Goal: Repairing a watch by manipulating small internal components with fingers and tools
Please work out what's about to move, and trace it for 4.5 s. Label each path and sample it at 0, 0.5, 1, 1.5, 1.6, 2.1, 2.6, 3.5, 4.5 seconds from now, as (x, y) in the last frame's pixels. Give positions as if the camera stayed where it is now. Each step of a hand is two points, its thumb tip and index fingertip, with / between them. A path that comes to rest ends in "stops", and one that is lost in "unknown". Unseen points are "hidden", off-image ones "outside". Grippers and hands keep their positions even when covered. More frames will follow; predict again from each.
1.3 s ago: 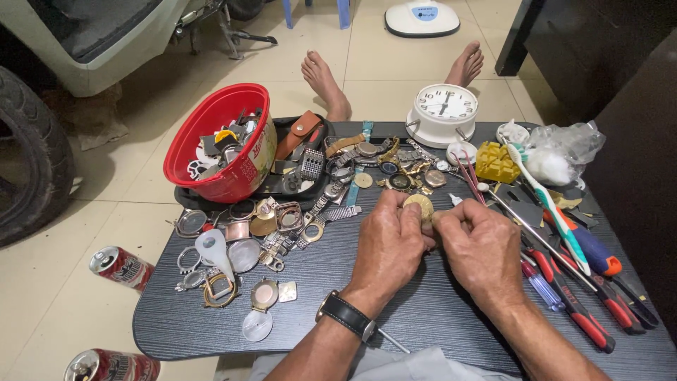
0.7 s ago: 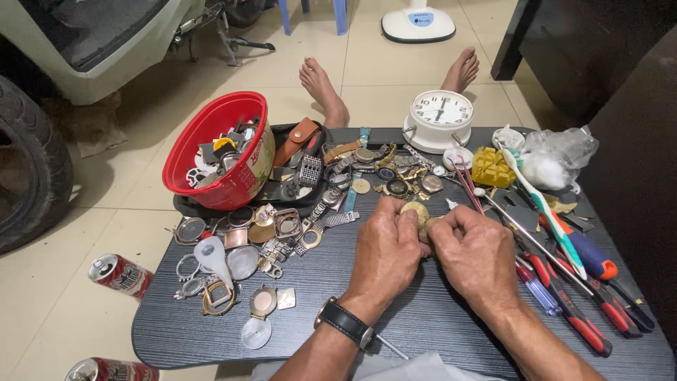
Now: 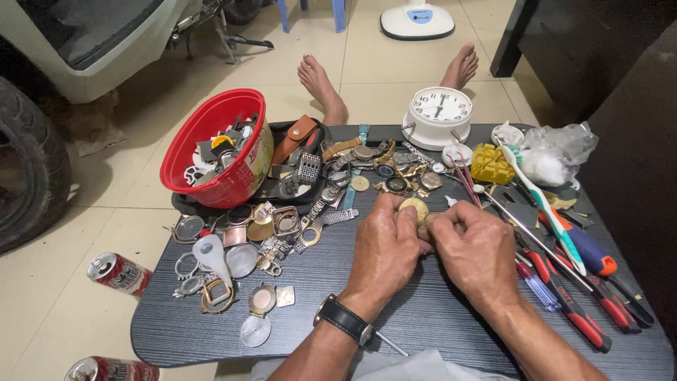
round gold watch dial with movement: (414, 211) (417, 210) (417, 211) (416, 213) (416, 213) (418, 212) (419, 212) (421, 214) (429, 211)
left hand: (407, 209)/(412, 209) (408, 209)/(414, 208) (408, 211)/(417, 211) (408, 210)/(418, 209) (408, 210)/(418, 210) (407, 211)/(419, 211) (409, 209)/(419, 211) (413, 212)/(423, 213) (418, 208)/(429, 208)
right hand: (436, 222)/(436, 233) (437, 224)/(440, 235) (439, 223)/(439, 234) (436, 226)/(436, 238) (437, 224)/(439, 236) (438, 222)/(440, 235) (440, 222)/(442, 234) (437, 225)/(438, 239) (447, 212)/(445, 224)

